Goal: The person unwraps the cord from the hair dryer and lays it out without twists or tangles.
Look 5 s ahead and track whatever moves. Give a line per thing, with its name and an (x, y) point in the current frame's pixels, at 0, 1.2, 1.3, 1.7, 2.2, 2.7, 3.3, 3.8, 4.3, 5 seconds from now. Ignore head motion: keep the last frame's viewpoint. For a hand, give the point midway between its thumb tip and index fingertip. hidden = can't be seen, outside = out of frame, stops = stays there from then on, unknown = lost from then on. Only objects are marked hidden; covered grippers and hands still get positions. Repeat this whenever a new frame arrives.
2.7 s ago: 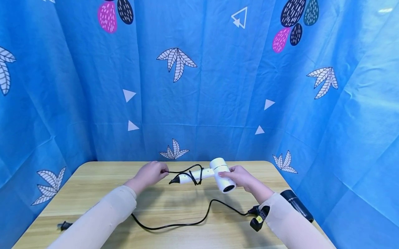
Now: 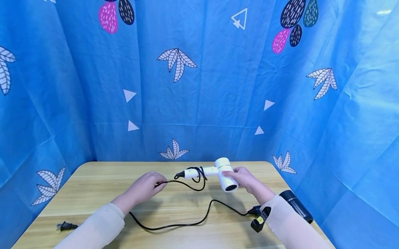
black power cord of the white hair dryer: (192, 187) (189, 187) (188, 186) (183, 178) (187, 173) (187, 169) (184, 169) (184, 173) (178, 184) (186, 189)
left hand: (164, 186) (164, 175) (163, 174) (163, 167) (161, 160) (159, 160) (157, 168) (157, 174) (156, 180) (156, 186)

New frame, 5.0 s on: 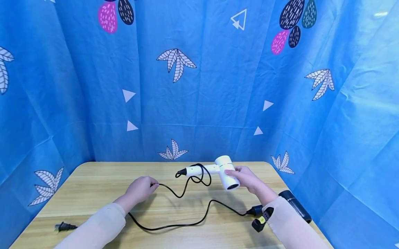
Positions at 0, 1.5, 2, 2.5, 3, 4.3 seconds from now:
white hair dryer: (224, 169) (228, 170) (230, 172) stops
black power cord of the white hair dryer: (185, 190) (183, 193) (178, 182) (177, 174) (176, 170) (173, 189)
left hand: (155, 186) (150, 173) (146, 164) (141, 161) (135, 164) (129, 182)
right hand: (224, 172) (229, 173) (230, 176) (231, 177) stops

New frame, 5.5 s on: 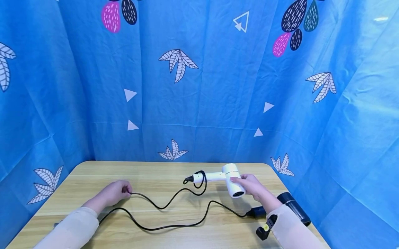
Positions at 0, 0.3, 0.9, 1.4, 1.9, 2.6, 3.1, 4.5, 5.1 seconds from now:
black power cord of the white hair dryer: (173, 199) (173, 198) (173, 198) (173, 198) (173, 198) (173, 198) (173, 198) (155, 206) (168, 206)
left hand: (126, 195) (127, 197) (129, 196) (136, 193) (142, 191) (157, 190) (168, 188) (200, 191) (202, 193)

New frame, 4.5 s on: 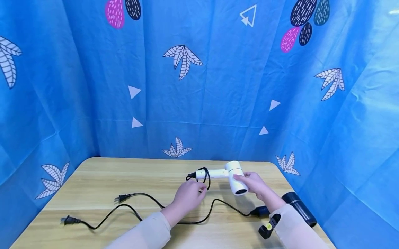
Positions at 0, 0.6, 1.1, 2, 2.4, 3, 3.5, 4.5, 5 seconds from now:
black power cord of the white hair dryer: (159, 203) (172, 203) (173, 202) (156, 199) (201, 166) (195, 164) (190, 170) (188, 176) (187, 177)
left hand: (204, 189) (206, 191) (206, 191) (203, 183) (197, 177) (189, 175) (185, 179) (180, 183) (177, 181)
right hand: (234, 178) (234, 177) (235, 177) (236, 179) (237, 178) (239, 178) (239, 177) (240, 172) (241, 174)

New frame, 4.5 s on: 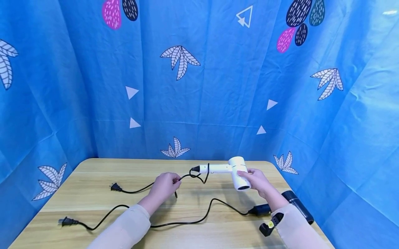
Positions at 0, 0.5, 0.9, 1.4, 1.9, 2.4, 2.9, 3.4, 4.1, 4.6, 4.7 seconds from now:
white hair dryer: (237, 170) (237, 171) (238, 172) (238, 175) (237, 176) (240, 176) (245, 175) (252, 175) (261, 175) stops
black power cord of the white hair dryer: (186, 176) (185, 177) (182, 175) (181, 166) (180, 161) (174, 167) (170, 171) (168, 176) (171, 183) (173, 188) (172, 188)
left hand: (178, 183) (175, 181) (174, 176) (169, 164) (162, 155) (152, 155) (146, 159) (140, 163) (146, 174) (149, 181) (149, 182)
right hand: (238, 172) (239, 174) (238, 175) (238, 178) (238, 179) (241, 178) (246, 177) (253, 176) (263, 178) stops

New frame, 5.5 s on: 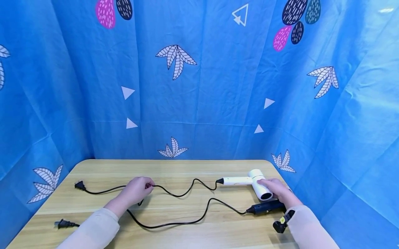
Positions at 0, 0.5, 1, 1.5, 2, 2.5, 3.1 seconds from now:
left hand: (150, 189) (151, 190) (148, 189) (148, 190) (144, 194) (140, 195) (138, 195)

